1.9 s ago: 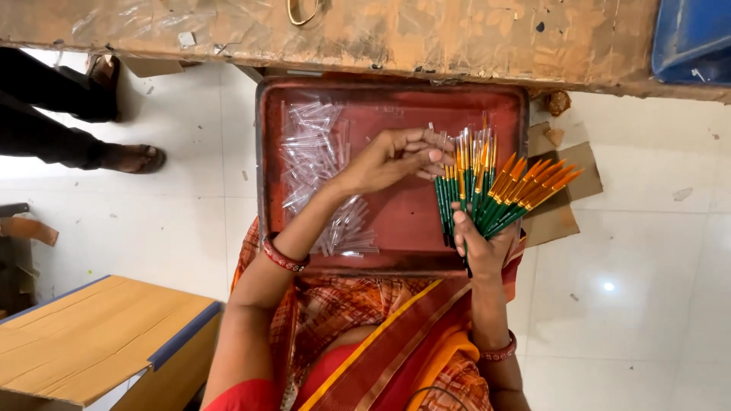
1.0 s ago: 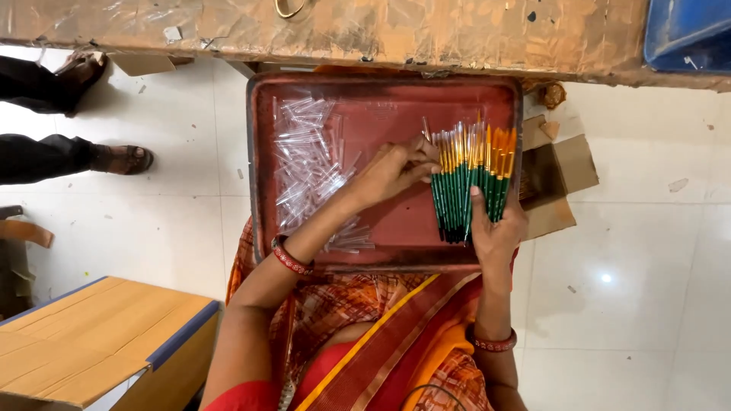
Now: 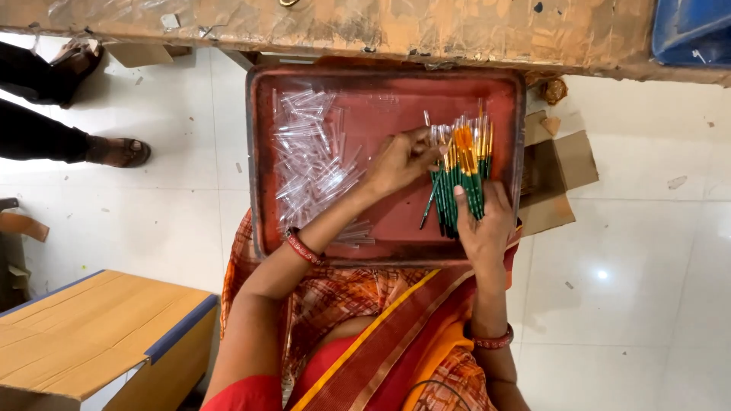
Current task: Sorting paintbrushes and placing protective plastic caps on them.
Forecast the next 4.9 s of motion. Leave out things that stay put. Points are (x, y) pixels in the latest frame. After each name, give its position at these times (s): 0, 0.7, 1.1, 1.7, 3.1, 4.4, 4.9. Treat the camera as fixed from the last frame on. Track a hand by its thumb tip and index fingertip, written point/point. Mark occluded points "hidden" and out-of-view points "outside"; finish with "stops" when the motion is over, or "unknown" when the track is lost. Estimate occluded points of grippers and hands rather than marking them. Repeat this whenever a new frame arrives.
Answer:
bunch of green paintbrushes: (468, 179) (500, 201) (488, 198) (478, 181) (468, 185) (480, 182) (494, 176)
few clear plastic caps: (439, 138) (430, 119) (450, 148) hidden hidden hidden hidden
left hand: (443, 152)/(443, 148) (425, 125)/(444, 120) (454, 159)/(449, 165) (344, 113)/(345, 116) (429, 157)/(426, 139) (383, 136)/(383, 134) (376, 153)/(367, 149)
right hand: (460, 189)/(469, 185) (451, 214)/(458, 209) (454, 205)/(458, 204) (459, 195)/(468, 196) (450, 198)/(451, 198) (460, 195)/(469, 200) (465, 191)/(470, 176)

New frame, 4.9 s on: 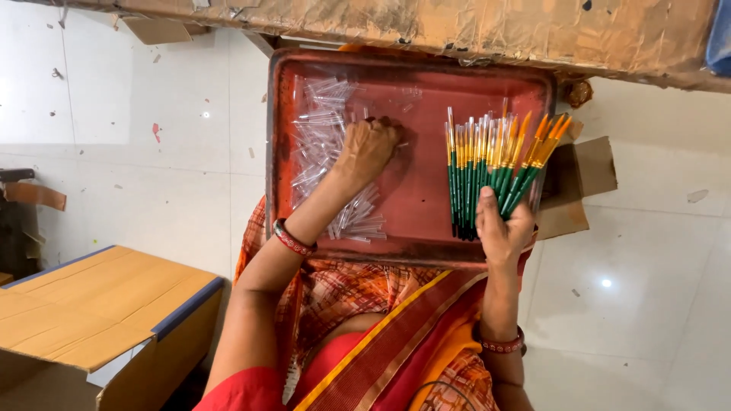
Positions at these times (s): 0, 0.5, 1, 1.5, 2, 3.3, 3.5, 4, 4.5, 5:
bunch of green paintbrushes: (520, 174) (512, 188) (483, 181) (513, 186) (505, 189) (506, 191) (506, 187) (534, 171) (503, 170) (500, 183)
few clear plastic caps: (388, 128) (448, 102) (455, 133) (459, 117) (465, 144) hidden hidden hidden hidden hidden
clear plastic cap: hidden hidden hidden hidden hidden (452, 110) (461, 128) hidden hidden hidden
few clear plastic caps: hidden hidden hidden hidden hidden hidden hidden hidden (421, 119) (449, 100)
green paintbrush: hidden hidden hidden hidden hidden hidden hidden hidden (477, 180) (465, 194)
left hand: (395, 142)/(387, 137) (443, 114)/(464, 109) (459, 147)/(459, 146) (458, 135)/(470, 130) (468, 155)/(468, 159) (447, 115)/(465, 114) (456, 134)/(464, 136) (362, 106)/(364, 106) (420, 122)/(428, 113) (440, 104)/(461, 101)
right hand: (489, 187)/(494, 172) (468, 205)/(463, 200) (467, 192)/(463, 189) (478, 197)/(476, 189) (469, 201)/(466, 194) (461, 207)/(460, 200) (463, 203)/(460, 196) (506, 181)/(517, 169) (481, 189)/(473, 174) (470, 200)/(459, 198)

